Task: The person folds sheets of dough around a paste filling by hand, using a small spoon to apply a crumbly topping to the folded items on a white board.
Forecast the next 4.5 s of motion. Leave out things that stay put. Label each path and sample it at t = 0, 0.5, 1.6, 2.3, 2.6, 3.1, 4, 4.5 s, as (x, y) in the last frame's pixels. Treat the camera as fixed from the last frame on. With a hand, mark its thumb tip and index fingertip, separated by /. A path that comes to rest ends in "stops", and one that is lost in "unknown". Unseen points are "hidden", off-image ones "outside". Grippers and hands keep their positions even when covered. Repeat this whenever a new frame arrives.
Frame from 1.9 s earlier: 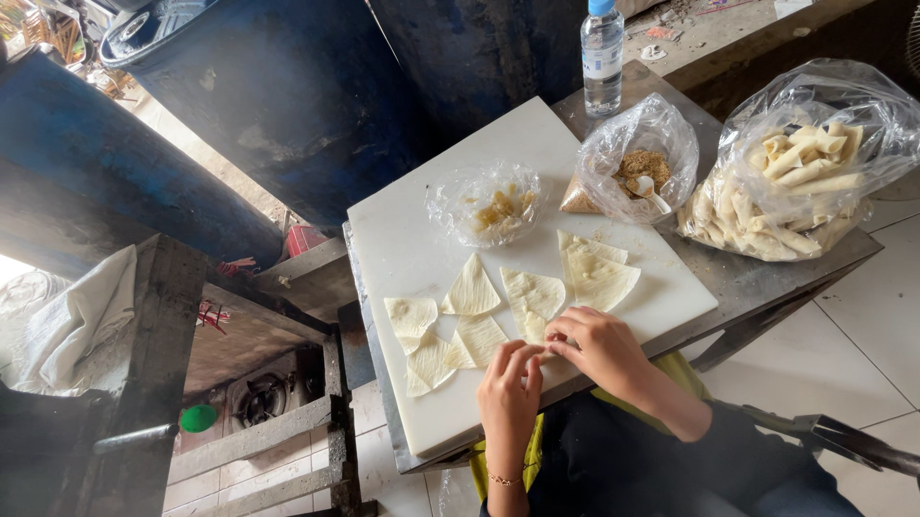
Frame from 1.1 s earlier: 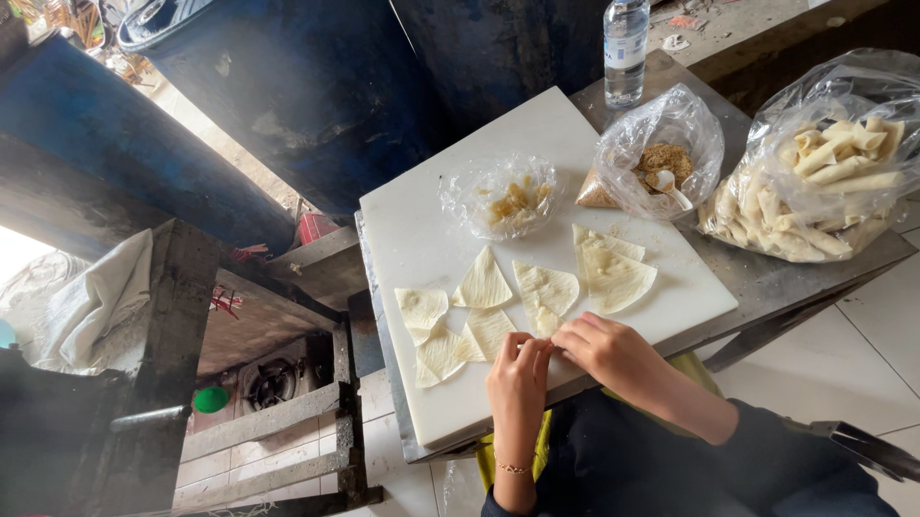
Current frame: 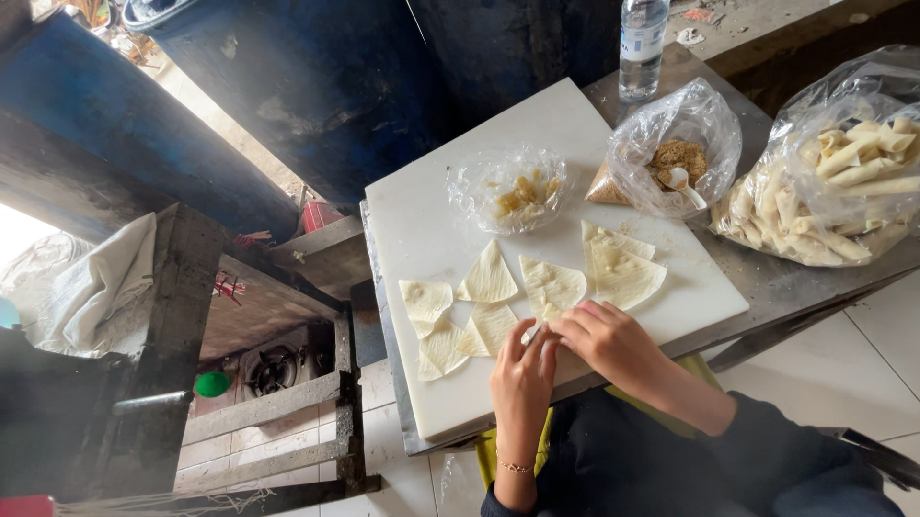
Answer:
thin dough wrapper: (548, 320) (540, 327) (558, 303) (546, 304) (550, 296) (875, 141) (877, 149) (877, 149)
thin dough wrapper: (552, 283) (552, 283) (552, 283) (552, 283) (552, 283) (550, 298) (566, 327) (563, 327)
left hand: (552, 343)/(546, 324) (554, 348)/(546, 322) (554, 323)/(540, 291) (541, 323)/(534, 312) (541, 324)/(536, 322) (557, 329)/(541, 329) (556, 360)/(556, 354) (556, 361)/(553, 352)
right hand: (566, 337)/(556, 321) (566, 328)/(557, 317) (584, 311)/(573, 277) (560, 307)/(557, 294) (563, 298)/(564, 287) (889, 175)/(918, 145) (690, 194)/(689, 190) (706, 203)/(705, 194)

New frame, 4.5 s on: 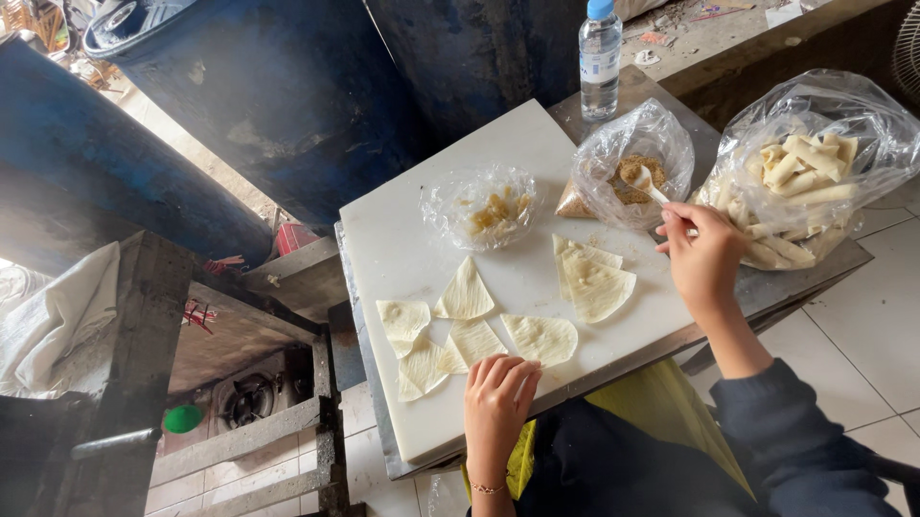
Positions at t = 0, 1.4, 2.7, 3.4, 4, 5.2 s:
small white plastic spoon: (653, 190) (567, 357) (647, 198) stops
left hand: (537, 373)/(533, 364) (529, 370)/(528, 357) (543, 374)/(550, 353) (539, 375)/(536, 368) (540, 379)/(536, 373) (540, 355)/(538, 348)
right hand: (668, 211)/(667, 203) (617, 388)/(610, 378) (581, 352)/(580, 329) (569, 378)/(559, 362) (570, 389)/(562, 369) (551, 348)/(549, 339)

